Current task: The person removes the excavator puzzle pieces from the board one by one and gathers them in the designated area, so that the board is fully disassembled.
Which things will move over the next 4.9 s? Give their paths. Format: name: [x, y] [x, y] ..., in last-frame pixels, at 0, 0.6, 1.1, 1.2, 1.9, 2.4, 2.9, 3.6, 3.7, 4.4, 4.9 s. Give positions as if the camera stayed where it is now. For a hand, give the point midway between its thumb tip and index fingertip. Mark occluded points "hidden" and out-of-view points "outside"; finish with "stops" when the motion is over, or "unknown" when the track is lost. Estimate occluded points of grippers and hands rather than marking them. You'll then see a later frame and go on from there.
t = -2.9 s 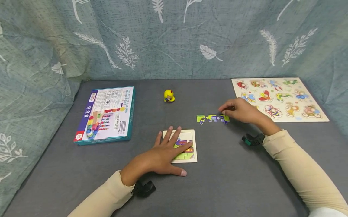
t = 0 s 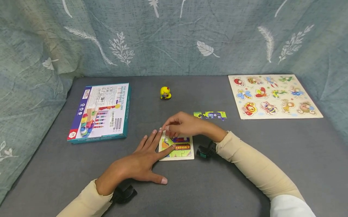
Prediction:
green and orange jigsaw piece: [166, 143] [166, 143] [166, 143] [166, 143] [166, 143] [166, 142] [167, 141] [171, 137] [172, 136] [181, 130] [188, 128]
right hand: [159, 129] [158, 129] [157, 129] [157, 130] [156, 130] [158, 134] [159, 138] [162, 131] [163, 130] [172, 125] [179, 123]

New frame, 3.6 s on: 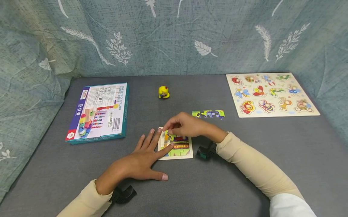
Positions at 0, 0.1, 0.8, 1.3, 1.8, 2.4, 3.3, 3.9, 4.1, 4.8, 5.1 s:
green and orange jigsaw piece: [169, 137] [170, 136] [179, 129] [186, 127] [194, 126] [197, 126] [197, 126] [197, 128] [197, 128] [197, 128] hidden
right hand: [161, 131] [161, 130] [171, 125] [177, 122] [183, 121] [186, 121] [186, 119] [186, 115] [182, 115] [173, 121] [170, 124]

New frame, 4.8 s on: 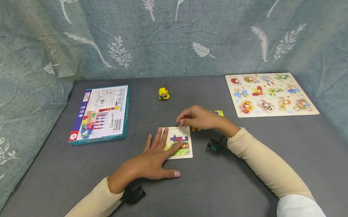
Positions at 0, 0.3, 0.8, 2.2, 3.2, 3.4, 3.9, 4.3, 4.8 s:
right hand: [172, 122] [170, 124] [169, 125] [168, 128] [168, 132] [168, 133] [167, 137] [167, 134] [167, 130]

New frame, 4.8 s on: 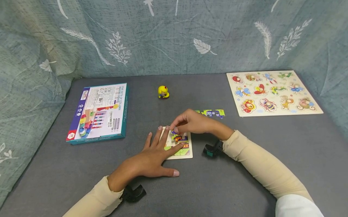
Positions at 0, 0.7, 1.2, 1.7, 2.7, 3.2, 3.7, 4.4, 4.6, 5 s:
purple, green and orange center jigsaw piece: [176, 136] [179, 132] [187, 129] [195, 128] [207, 128] stops
right hand: [167, 130] [170, 124] [177, 122] [185, 122] [196, 122] [198, 120] [199, 120] [198, 117] [194, 119] [188, 122]

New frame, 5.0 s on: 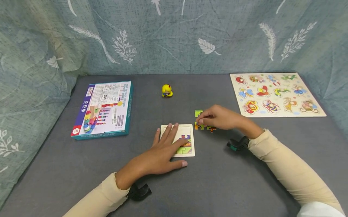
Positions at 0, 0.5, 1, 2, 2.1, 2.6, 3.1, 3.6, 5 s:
left hand: [182, 150] [183, 157] stops
right hand: [191, 121] [183, 120] [180, 125] [174, 129] [173, 129] [174, 129] [175, 130] stops

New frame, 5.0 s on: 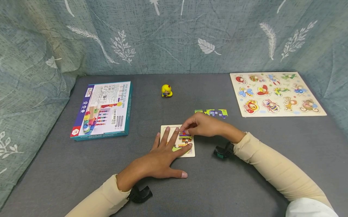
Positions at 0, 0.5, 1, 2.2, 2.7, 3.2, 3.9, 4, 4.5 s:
purple jigsaw piece with striped band: [185, 136] [189, 134] [197, 131] [214, 123] [220, 125] [223, 124] stops
right hand: [177, 132] [180, 130] [187, 127] [203, 120] [209, 120] [213, 121] [213, 120] [213, 119] [210, 117]

